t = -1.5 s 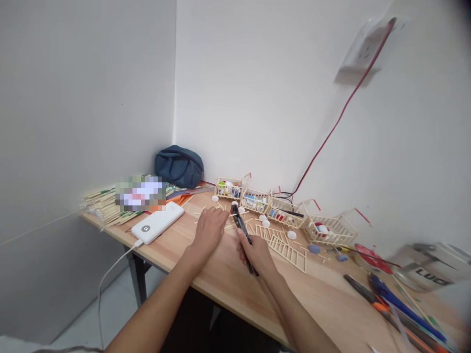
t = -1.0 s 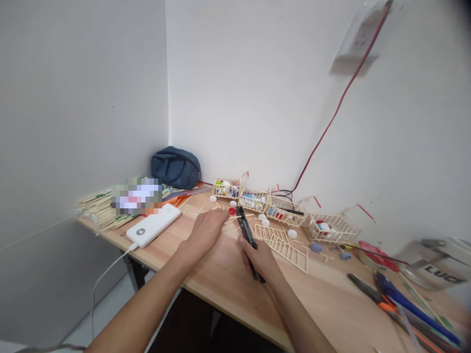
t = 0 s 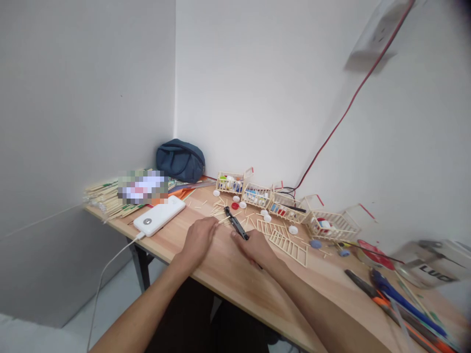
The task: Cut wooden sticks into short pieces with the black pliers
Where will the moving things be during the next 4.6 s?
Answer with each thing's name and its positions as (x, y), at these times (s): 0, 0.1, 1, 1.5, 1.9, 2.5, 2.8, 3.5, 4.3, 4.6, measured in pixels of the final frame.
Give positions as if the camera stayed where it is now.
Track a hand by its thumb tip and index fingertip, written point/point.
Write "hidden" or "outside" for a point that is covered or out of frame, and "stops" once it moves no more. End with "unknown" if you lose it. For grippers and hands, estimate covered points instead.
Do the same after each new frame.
black pliers: (238, 227) (237, 227) (290, 217) (287, 215) (282, 214) (281, 215) (281, 215) (282, 217) stops
thin wooden stick: hidden hidden hidden (253, 221) (260, 229) (252, 241) (252, 240) (255, 230) stops
left hand: (216, 225)/(217, 233) (215, 225)/(216, 233) (247, 232)/(247, 231) (258, 227)/(252, 233) (263, 227)/(258, 242) (264, 232)/(265, 245) (263, 231)/(261, 242) (254, 232)/(255, 236) stops
right hand: (233, 233)/(244, 250) (233, 234)/(245, 252) (283, 219)/(273, 226) (271, 223)/(268, 224) (266, 225)/(266, 227) (266, 225)/(265, 224) (267, 225)/(268, 229) (265, 222)/(266, 227) stops

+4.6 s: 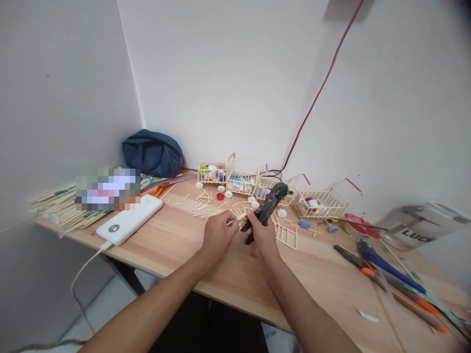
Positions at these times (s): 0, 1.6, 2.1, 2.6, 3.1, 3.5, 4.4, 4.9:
black pliers: (269, 206) (266, 215) (235, 216) (233, 217) (233, 220) (234, 221) (231, 219) (229, 217)
thin wooden stick: (238, 220) (218, 196) (216, 196) (223, 201) (226, 203) (227, 204) (223, 205) (219, 206)
left hand: (235, 223)/(237, 227) (217, 202)/(215, 208) (214, 201)/(211, 207) (220, 207)/(215, 208) (223, 210)/(216, 212) (223, 211)/(217, 213) (218, 211)/(217, 212) (216, 209)/(216, 210)
right hand: (248, 210)/(251, 213) (253, 227)/(250, 243) (236, 228)/(235, 225) (232, 229)/(233, 224) (232, 233)/(232, 227) (232, 234)/(234, 231) (228, 228)/(239, 238) (229, 229)/(235, 236)

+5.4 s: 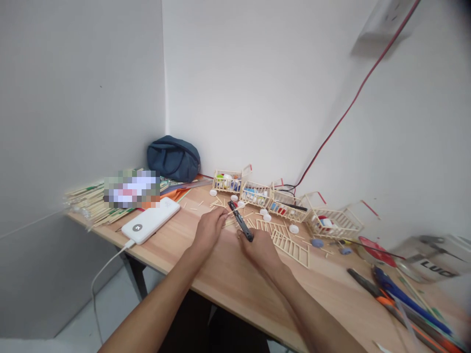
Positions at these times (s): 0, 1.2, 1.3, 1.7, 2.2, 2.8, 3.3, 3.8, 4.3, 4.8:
black pliers: (241, 222) (240, 228) (246, 227) (283, 218) (279, 218) (284, 216) (286, 217) (282, 216) (276, 218) (280, 216)
left hand: (226, 217)/(228, 223) (224, 223)/(224, 231) (222, 220)/(223, 227) (225, 219)/(226, 222) (227, 216)/(228, 220) (237, 230)/(239, 232) (260, 236)/(250, 236) (266, 236)/(259, 241) (264, 236)/(257, 243) (253, 239)/(249, 241)
right hand: (241, 231)/(245, 242) (239, 238)/(249, 252) (245, 235)/(253, 252) (275, 221)/(264, 226) (274, 223)/(262, 228) (277, 221)/(265, 227) (270, 226)/(264, 227) (266, 226)/(262, 229) (262, 230)/(260, 232) (265, 226)/(264, 232)

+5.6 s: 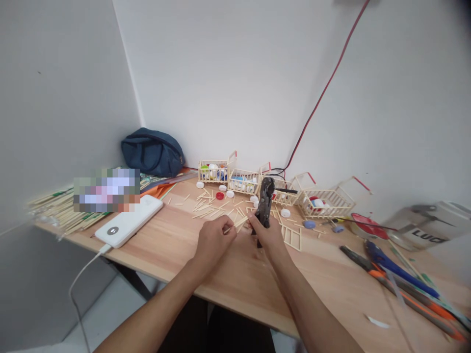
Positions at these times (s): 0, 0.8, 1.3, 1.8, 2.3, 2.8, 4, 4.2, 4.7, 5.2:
black pliers: (265, 203) (255, 207) (255, 206) (261, 204) (260, 205) (259, 203) (245, 223) (242, 222) (234, 221) (233, 222)
thin wooden stick: (241, 224) (236, 221) (236, 226) (239, 226) (237, 224) (235, 223) (220, 207) (221, 207) (225, 206) (227, 205)
left hand: (231, 231)/(234, 234) (237, 227)/(239, 236) (239, 232)/(237, 239) (237, 234)/(233, 234) (231, 234)/(230, 232) (226, 232)/(230, 235) (222, 208)/(221, 210) (223, 210)/(224, 212) (222, 210)/(219, 211) (221, 212)/(219, 211)
right hand: (249, 213)/(250, 218) (244, 218)/(242, 216) (244, 218)/(244, 221) (247, 216)/(248, 219) (245, 215)/(247, 219) (243, 214)/(245, 218) (243, 232)/(248, 233) (239, 232)/(244, 235) (233, 234)/(238, 228) (230, 234)/(236, 235)

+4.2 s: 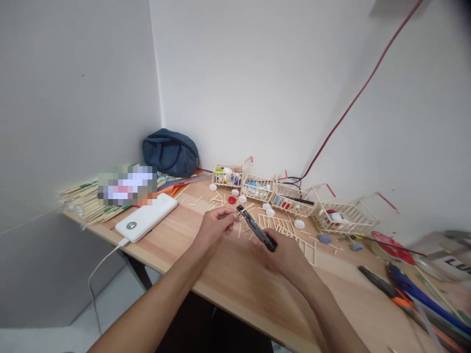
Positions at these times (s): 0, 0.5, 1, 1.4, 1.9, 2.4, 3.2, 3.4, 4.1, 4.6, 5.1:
black pliers: (257, 229) (249, 228) (248, 228) (248, 227) (244, 223) (250, 218) (251, 218) (254, 220) (237, 233) (235, 236) (239, 236)
thin wooden stick: (237, 212) (242, 211) (244, 211) (244, 212) (239, 210) (243, 221) (243, 217) (239, 206) (223, 222) stops
left hand: (240, 215)/(239, 217) (239, 215)/(236, 215) (237, 217)/(236, 216) (237, 216)/(237, 216) (237, 213)/(234, 212) (249, 225)/(243, 213) (254, 230)/(250, 215) (239, 212)/(234, 203) (221, 225)/(222, 236) (218, 230)/(219, 242) (222, 229)/(222, 242)
right hand: (255, 240)/(258, 243) (248, 240)/(253, 235) (244, 241)/(250, 242) (243, 239)/(252, 248) (240, 233)/(248, 247) (245, 228)/(245, 241) (249, 233)/(246, 241) (250, 233)/(251, 245) (239, 245)/(246, 259) (239, 248)/(247, 260) (242, 250)/(252, 261)

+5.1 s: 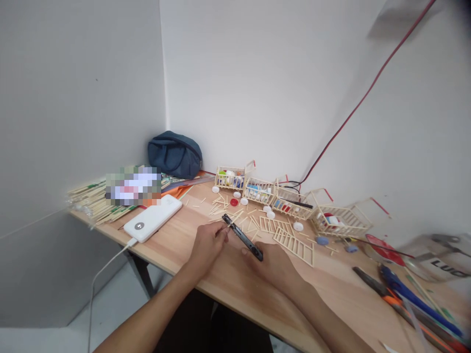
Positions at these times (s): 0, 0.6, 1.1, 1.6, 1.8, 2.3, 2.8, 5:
black pliers: (243, 237) (248, 240) (299, 220) (328, 222) (339, 224) (343, 231) (278, 272) (266, 280)
left hand: (227, 231)/(227, 243) (234, 231)/(232, 243) (209, 210)/(209, 212) (207, 205)/(208, 205) (214, 216)/(215, 217) (220, 216)/(229, 211) unknown
right hand: (246, 251)/(255, 261) (252, 251)/(255, 261) (292, 233)/(281, 243) (320, 234)/(301, 236) (330, 235)/(308, 236) (335, 245)/(315, 249) (290, 287)/(286, 276) (281, 302)/(276, 266)

